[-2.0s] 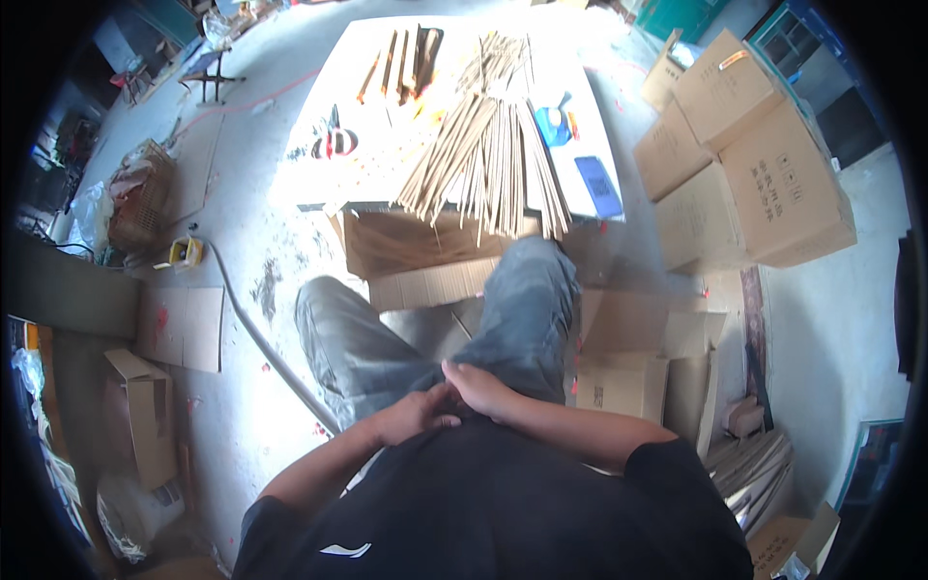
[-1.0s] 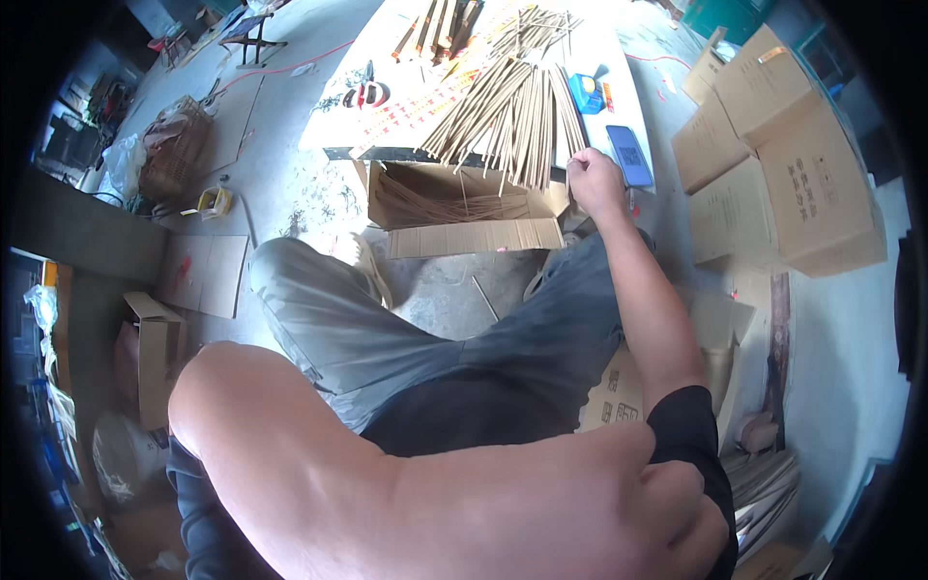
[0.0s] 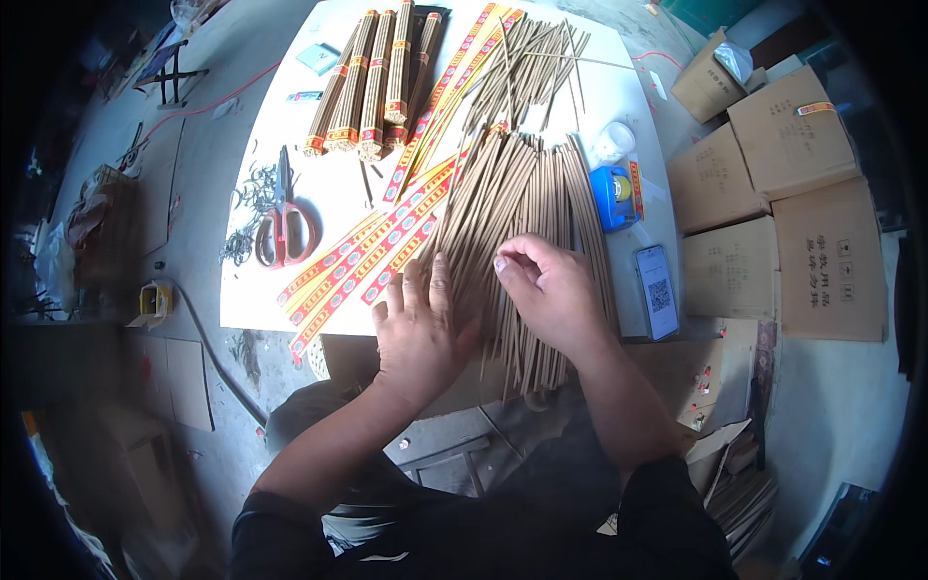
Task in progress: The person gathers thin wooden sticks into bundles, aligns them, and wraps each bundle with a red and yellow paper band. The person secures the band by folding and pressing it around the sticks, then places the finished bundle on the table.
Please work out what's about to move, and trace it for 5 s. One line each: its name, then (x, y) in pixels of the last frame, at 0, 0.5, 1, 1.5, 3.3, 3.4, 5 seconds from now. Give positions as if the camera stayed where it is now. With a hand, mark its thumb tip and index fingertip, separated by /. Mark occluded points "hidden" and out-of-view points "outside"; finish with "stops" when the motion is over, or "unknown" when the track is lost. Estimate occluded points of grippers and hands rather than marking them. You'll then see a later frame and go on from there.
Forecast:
bundle of thin wooden sticks: (471, 232) (477, 231) (469, 210) (449, 222) (506, 267) (508, 261) (621, 265)
left hand: (474, 324)/(436, 254) (452, 293)/(429, 238) (440, 276)/(408, 231) (446, 286)/(442, 245) (480, 368)/(452, 288) (486, 353)/(458, 283) (483, 259)/(467, 226)
right hand: (507, 259)/(510, 251) (483, 291)/(486, 281) (474, 278)/(479, 273) (519, 242)/(513, 236) (482, 232)/(459, 224) (495, 222)/(475, 211) (640, 206)/(630, 190)

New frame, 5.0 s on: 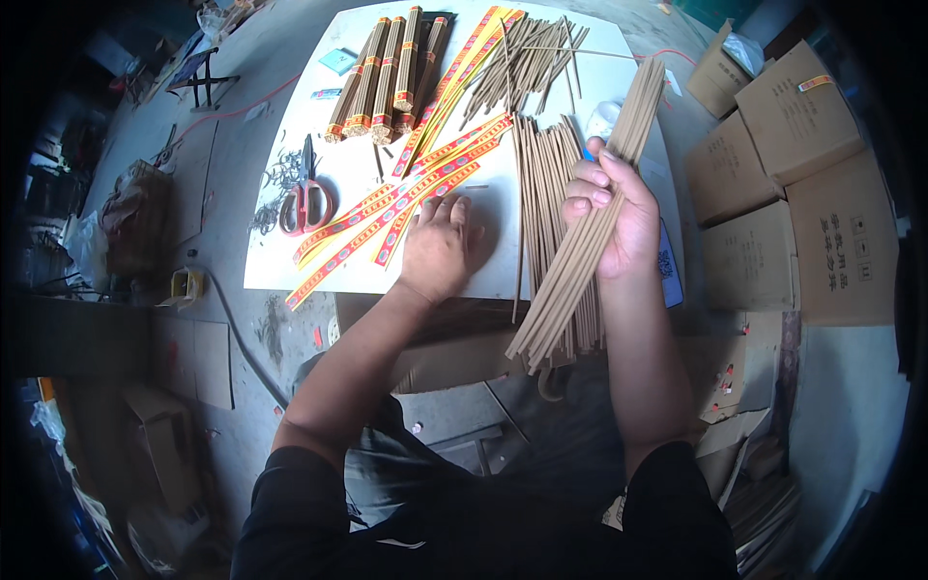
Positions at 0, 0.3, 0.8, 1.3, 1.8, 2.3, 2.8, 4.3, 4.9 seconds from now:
bundle of thin wooden sticks: (597, 215) (614, 149) (503, 167) (517, 172) (536, 172) (560, 202) (533, 206) (539, 212) (541, 199)
left hand: (480, 230)/(466, 200) (428, 189)/(457, 170) (512, 231)/(506, 196) (514, 223)/(511, 191) (517, 226)/(506, 194) (542, 301)/(542, 287) (528, 296)/(518, 285) (536, 309)/(522, 303) (525, 289)/(510, 284)
right hand: (609, 158)/(598, 145) (520, 164)/(547, 135) (447, 193)/(455, 162) (449, 190)/(464, 137) (468, 178)/(486, 143) (553, 144)/(550, 133) (518, 163)/(516, 158) (520, 169)/(510, 164) (511, 173)/(510, 164)

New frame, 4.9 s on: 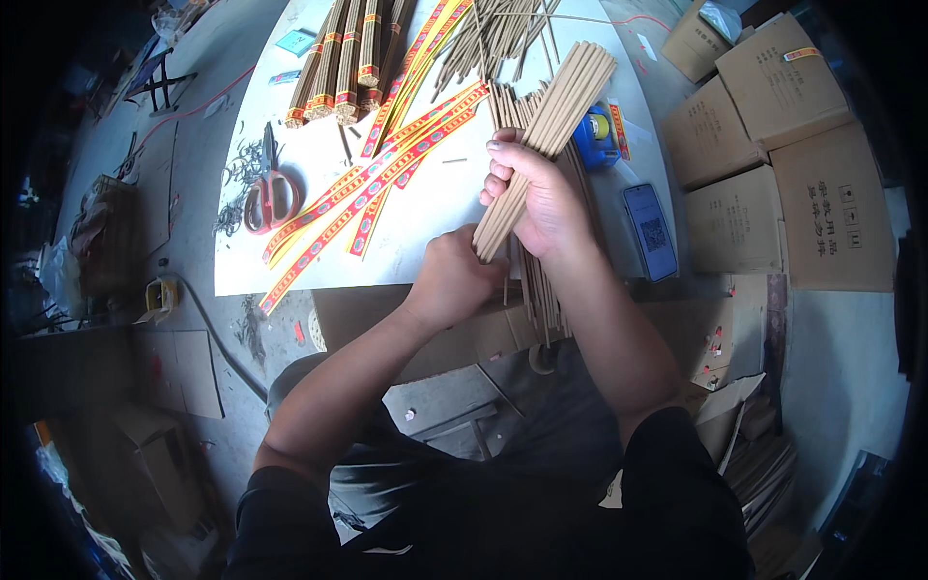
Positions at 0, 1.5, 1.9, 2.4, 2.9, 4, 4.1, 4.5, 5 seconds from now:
bundle of thin wooden sticks: (528, 171) (521, 177) (516, 181) (512, 186) (509, 171) (511, 176) (511, 187) (524, 201) (506, 193)
left hand: (514, 268)/(497, 264) (520, 282)/(511, 272) (522, 288)/(503, 286) (520, 282)/(507, 282) (508, 278)/(498, 275) (522, 284)/(515, 276) (518, 296)/(516, 286) (525, 288)/(515, 295) (526, 280)/(509, 287)
right hand: (494, 144)/(491, 134) (477, 159)/(475, 142) (488, 155)/(471, 146) (480, 159)/(475, 149) (467, 165)/(469, 152) (478, 173)/(476, 162) (484, 179)/(475, 164) (504, 163)/(491, 151) (476, 153)/(471, 147)

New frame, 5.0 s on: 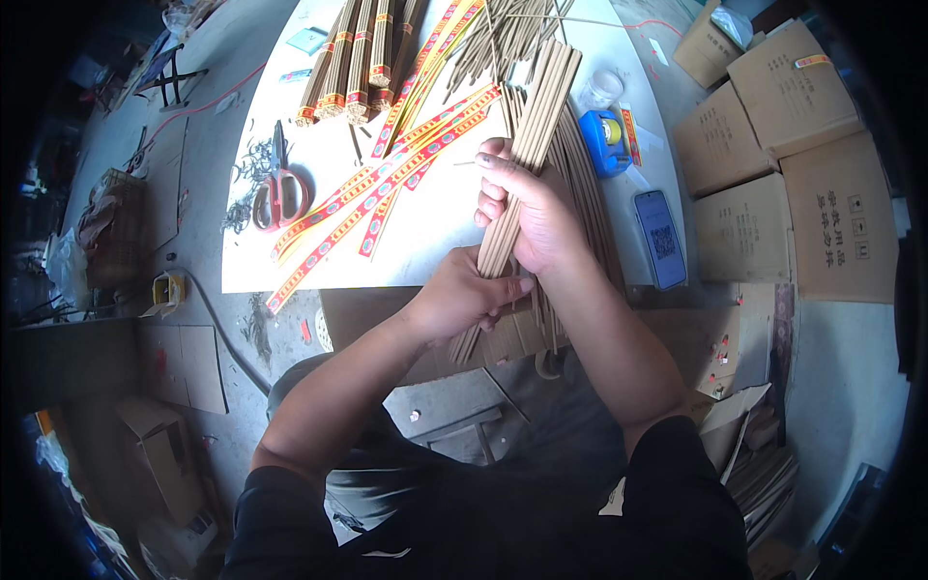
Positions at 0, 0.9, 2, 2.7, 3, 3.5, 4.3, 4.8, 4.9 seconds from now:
bundle of thin wooden sticks: (516, 197) (422, 176) (491, 202) (530, 238) (534, 246) (539, 207) (538, 137) (528, 187) (514, 187)
single thin wooden stick: hidden hidden (554, 146) (582, 189) (551, 232) hidden hidden hidden hidden
left hand: (534, 285)/(518, 292) (470, 233)/(443, 254) (513, 299)/(483, 289) (515, 338)/(490, 330) (513, 345)/(492, 335) (536, 303)/(514, 300) (515, 244)/(510, 237) (545, 283)/(525, 280) (537, 278)/(516, 278)
right hand: (488, 157)/(482, 150) (547, 208)/(555, 202) (564, 125)/(562, 118) (630, 100)/(663, 70) (658, 98)/(655, 75) (553, 119)/(539, 89) (470, 154)/(479, 128) (492, 141)/(484, 123) (495, 131)/(476, 129)

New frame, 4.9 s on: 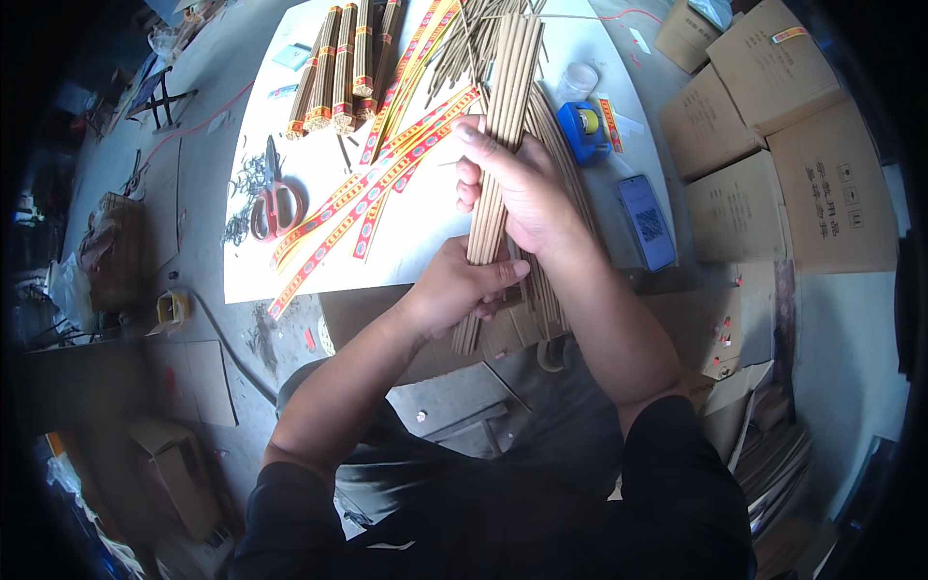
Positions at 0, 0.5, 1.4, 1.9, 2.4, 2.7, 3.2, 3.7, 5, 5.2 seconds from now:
bundle of thin wooden sticks: (494, 181) (418, 178) (440, 186) (493, 202) (501, 206) (522, 233) (504, 223) (493, 220) (452, 200) (474, 207)
single thin wooden stick: hidden hidden (549, 127) (527, 145) (538, 153) (567, 181) hidden hidden hidden hidden
left hand: (524, 267)/(504, 269) (467, 236)/(445, 248) (485, 261)/(455, 266) (512, 291)/(481, 289) (512, 289)/(492, 295) (514, 319)/(508, 313) (514, 305)/(496, 302) (517, 302)/(497, 298) (491, 281)/(461, 280) (504, 296)/(474, 293)
right hand: (470, 129)/(455, 129) (507, 212)/(523, 203) (540, 134)/(534, 135) (527, 127)/(526, 124) (557, 105)/(600, 73) (635, 82)/(651, 62) (578, 99)/(573, 77) (468, 154)/(465, 158) (542, 125)/(538, 120) (525, 130)/(525, 125)

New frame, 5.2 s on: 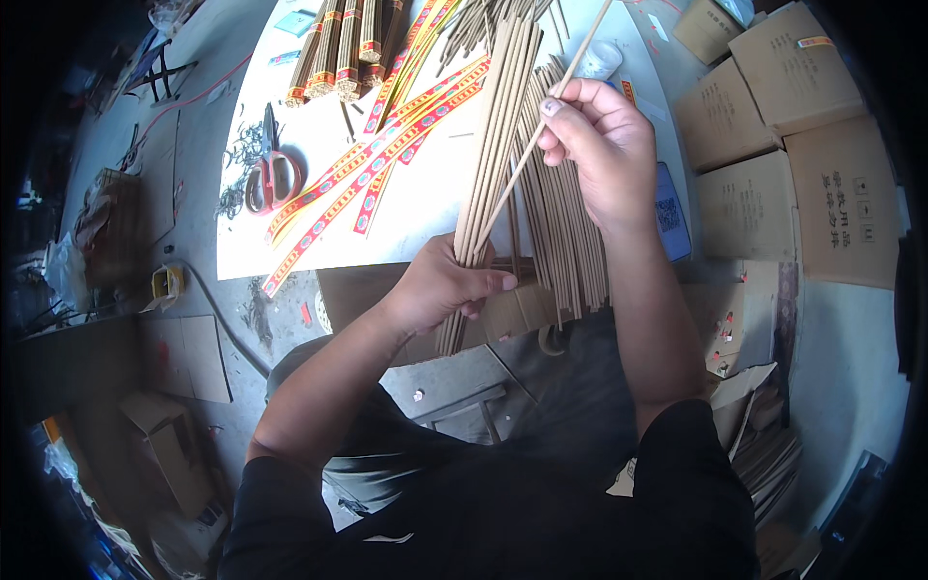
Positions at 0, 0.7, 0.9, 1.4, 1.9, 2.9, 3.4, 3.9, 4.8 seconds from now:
bundle of thin wooden sticks: (486, 183) (490, 189) (485, 189) (528, 212) (537, 229) (537, 215) (522, 175) (595, 139) (529, 118)
single thin wooden stick: (545, 120) (528, 125) (509, 142) (572, 145) (577, 157) hidden hidden hidden hidden
left hand: (514, 280)/(481, 276) (518, 275)/(492, 276) (511, 260)/(493, 271) (517, 313)/(501, 309) (512, 332)/(490, 324) (516, 314)/(506, 309) (517, 268)/(506, 260) (532, 205)/(516, 180) (517, 201)/(517, 178)
right hand: (548, 104)/(548, 98) (522, 121)/(525, 114) (502, 136)/(506, 128) (630, 70)/(644, 37) (632, 87)/(642, 48) (660, 78)/(625, 62) (503, 124)/(504, 103) (481, 142)/(493, 82) (445, 145)/(450, 120)

